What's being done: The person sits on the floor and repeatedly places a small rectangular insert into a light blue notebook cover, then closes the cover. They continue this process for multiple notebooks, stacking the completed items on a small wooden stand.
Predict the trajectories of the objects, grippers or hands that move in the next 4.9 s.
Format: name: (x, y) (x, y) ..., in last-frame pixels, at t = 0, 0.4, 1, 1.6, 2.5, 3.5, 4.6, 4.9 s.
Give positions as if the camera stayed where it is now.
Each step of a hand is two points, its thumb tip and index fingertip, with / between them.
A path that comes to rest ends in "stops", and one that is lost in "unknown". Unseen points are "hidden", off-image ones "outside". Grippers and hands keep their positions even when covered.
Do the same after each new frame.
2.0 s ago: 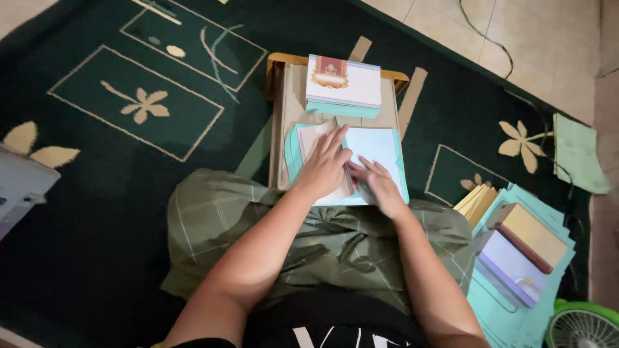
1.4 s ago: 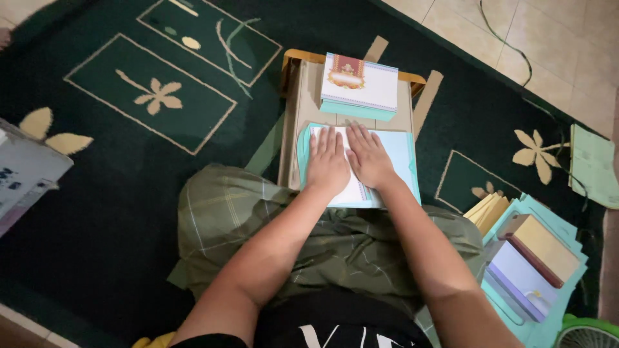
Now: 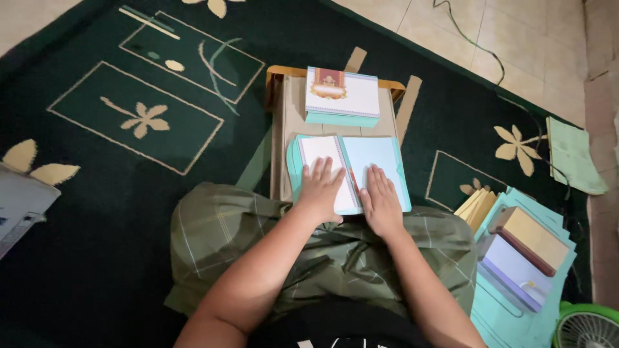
white and turquoise folding card with red emblem: (329, 174) (328, 172) (327, 172) (360, 147) (347, 94) stops
white and turquoise folding card with red emblem: (366, 166) (366, 166) (366, 166) (366, 166) (347, 172) (356, 170) (348, 172) (333, 172)
left hand: (342, 223)/(343, 170) (337, 223)/(340, 170) (342, 208)/(343, 178) (320, 143)/(316, 132) (365, 198)/(363, 172) (366, 201)/(367, 173) (335, 165)/(310, 126) (344, 180)/(346, 155)
right hand: (362, 191)/(369, 171) (361, 191)/(360, 176) (375, 182)/(363, 174) (384, 160)/(389, 151) (392, 165)/(403, 153) (376, 201)/(378, 183) (377, 201)/(404, 179) (357, 203)/(354, 180)

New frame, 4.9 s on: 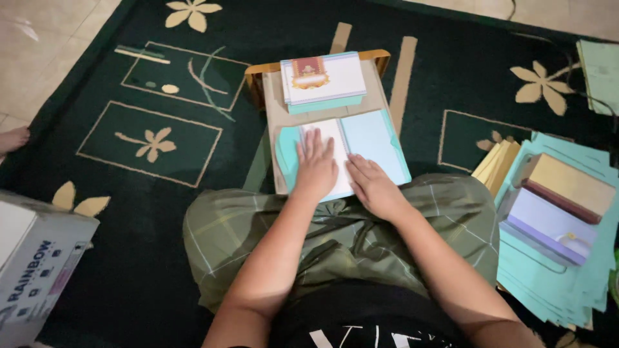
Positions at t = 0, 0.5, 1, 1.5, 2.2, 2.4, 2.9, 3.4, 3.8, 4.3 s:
white and turquoise folding card with red emblem: (321, 159) (296, 165) (274, 173) (263, 176) (308, 173) (321, 172) (363, 160) (313, 162) (269, 168) (279, 172)
left hand: (335, 165)/(333, 140) (330, 159)/(324, 138) (323, 151)/(310, 133) (321, 153)/(313, 134) (323, 153)/(315, 135) (342, 156)/(345, 138) (344, 144)/(346, 136) (319, 155)/(314, 129) (335, 157)/(330, 138) (333, 160)/(328, 139)
right hand: (351, 186)/(344, 163) (335, 144)/(335, 122) (342, 162)/(336, 140) (354, 179)/(347, 154) (344, 167)/(342, 141) (353, 169)/(353, 141) (405, 141)/(387, 129) (360, 163)/(362, 146) (354, 179)/(338, 162) (345, 160)/(333, 138)

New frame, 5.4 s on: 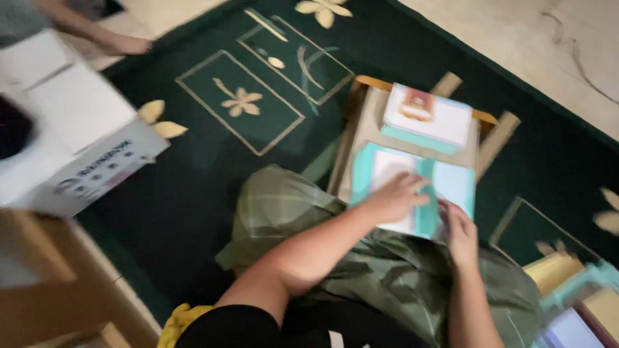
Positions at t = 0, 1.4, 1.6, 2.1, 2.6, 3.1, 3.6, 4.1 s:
white and turquoise folding card with red emblem: (401, 191) (397, 190) (396, 191) (396, 191) (394, 191) (449, 173) (438, 115) (427, 117)
left hand: (414, 203)/(426, 202) (400, 181)/(394, 161) (399, 183)/(395, 160) (397, 184)/(396, 161) (383, 231)/(398, 198) (415, 165)/(420, 167) (413, 140)/(406, 112) (400, 136)/(396, 118)
right hand: (451, 207)/(438, 202) (406, 181)/(411, 160) (407, 184)/(415, 165) (409, 174)/(419, 156) (434, 210)/(441, 193) (458, 194)/(494, 173) (462, 131)/(486, 117) (439, 147)/(454, 129)

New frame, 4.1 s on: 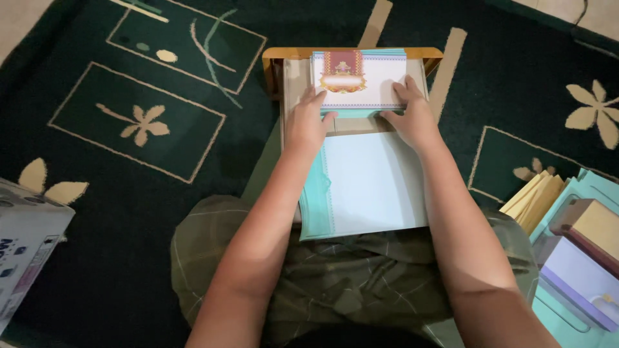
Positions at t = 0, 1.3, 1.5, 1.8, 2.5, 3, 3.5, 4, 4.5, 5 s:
white and turquoise folding card with red emblem: (365, 184) (374, 182) (370, 185) (364, 183) (351, 182) (352, 182) (348, 181) (349, 182) (345, 174) (365, 185)
left hand: (336, 114)/(325, 93) (397, 214)/(392, 182) (394, 212)/(395, 187) (383, 194)/(387, 190) (368, 190)/(364, 162) (362, 185)/(357, 156) (360, 184)/(353, 155) (362, 184)/(355, 155) (370, 184)/(390, 170) (337, 162)/(330, 161)
right hand: (384, 116)/(395, 87) (425, 209)/(453, 188) (442, 209)/(447, 190) (394, 223)/(400, 207) (383, 183)/(369, 156) (380, 206)/(377, 174) (366, 193)/(369, 161) (382, 179)/(388, 150) (418, 186)/(426, 161) (406, 191)/(439, 159)

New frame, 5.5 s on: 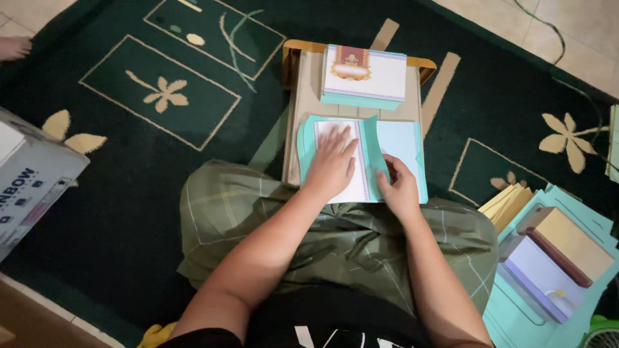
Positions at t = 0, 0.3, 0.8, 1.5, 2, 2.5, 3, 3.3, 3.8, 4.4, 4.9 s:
white and turquoise folding card with red emblem: (348, 160) (344, 162) (345, 162) (348, 160) (344, 160) (337, 161) (339, 160) (337, 160) (341, 160) (340, 161) (368, 158)
left hand: (353, 161)/(358, 141) (342, 161)/(347, 140) (344, 160)/(345, 139) (359, 169)/(369, 163) (353, 163)/(361, 161) (354, 158)/(347, 133) (343, 149)/(337, 128) (345, 150)/(332, 127) (345, 149)/(333, 126) (341, 208)/(344, 163) (353, 166)/(361, 165)
right hand: (377, 173)/(380, 154) (369, 178)/(358, 164) (353, 155)/(353, 132) (404, 166)/(401, 153) (385, 172)/(372, 162) (360, 180)/(361, 157) (354, 165)/(353, 140) (359, 180)/(356, 154) (352, 162)/(354, 137) (380, 176)/(369, 160) (369, 180)/(382, 150)

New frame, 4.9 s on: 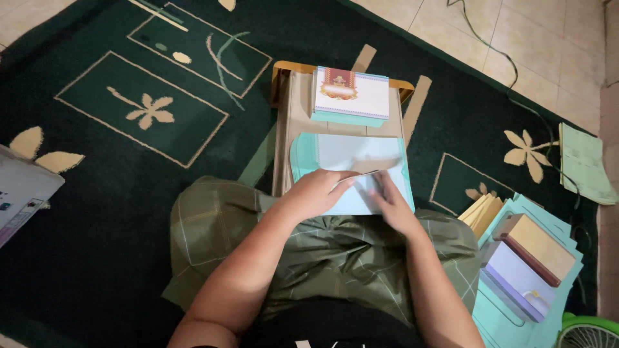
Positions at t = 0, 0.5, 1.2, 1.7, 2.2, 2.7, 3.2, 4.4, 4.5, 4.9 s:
white and turquoise folding card with red emblem: (363, 170) (375, 157) (353, 92) stops
white and turquoise folding card with red emblem: (348, 159) (348, 159) (348, 159) (351, 169) (365, 173) (331, 183) (327, 176) (326, 173) (327, 174) (333, 166)
left hand: (352, 177)/(358, 177) (332, 160)/(330, 155) (363, 195)/(367, 173) (369, 202)/(364, 166) (362, 194)/(357, 164) (345, 159)/(340, 130) (341, 167)/(337, 147) (338, 164)/(335, 142) (336, 164)/(334, 142) (341, 169)/(360, 135)
right hand: (362, 191)/(373, 163) (399, 170)/(399, 166) (388, 109)/(415, 89) (401, 188)/(411, 182) (388, 201)/(368, 189) (356, 204)/(359, 190) (342, 160)/(344, 137) (349, 201)/(361, 177) (364, 189)/(370, 173) (368, 187)/(367, 177)

